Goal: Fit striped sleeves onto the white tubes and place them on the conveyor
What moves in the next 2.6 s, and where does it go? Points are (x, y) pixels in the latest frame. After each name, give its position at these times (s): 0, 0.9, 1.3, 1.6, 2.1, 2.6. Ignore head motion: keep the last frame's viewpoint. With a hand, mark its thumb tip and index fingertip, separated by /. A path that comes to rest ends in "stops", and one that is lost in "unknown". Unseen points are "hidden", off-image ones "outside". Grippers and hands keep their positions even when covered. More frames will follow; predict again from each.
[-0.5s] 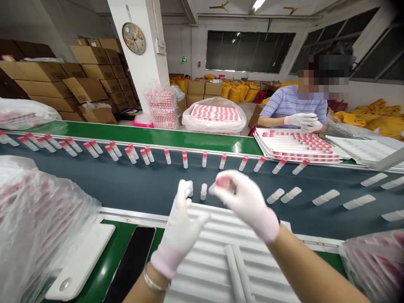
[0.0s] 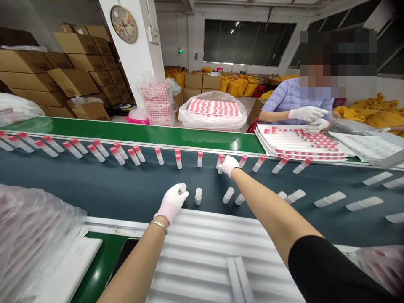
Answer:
white tube with red striped sleeve: (220, 164) (265, 208) stops
white tube: (182, 190) outside outside outside outside outside
left hand: (187, 193)/(187, 187) outside/(264, 293) outside outside outside outside
right hand: (217, 162)/(222, 164) outside outside outside outside outside

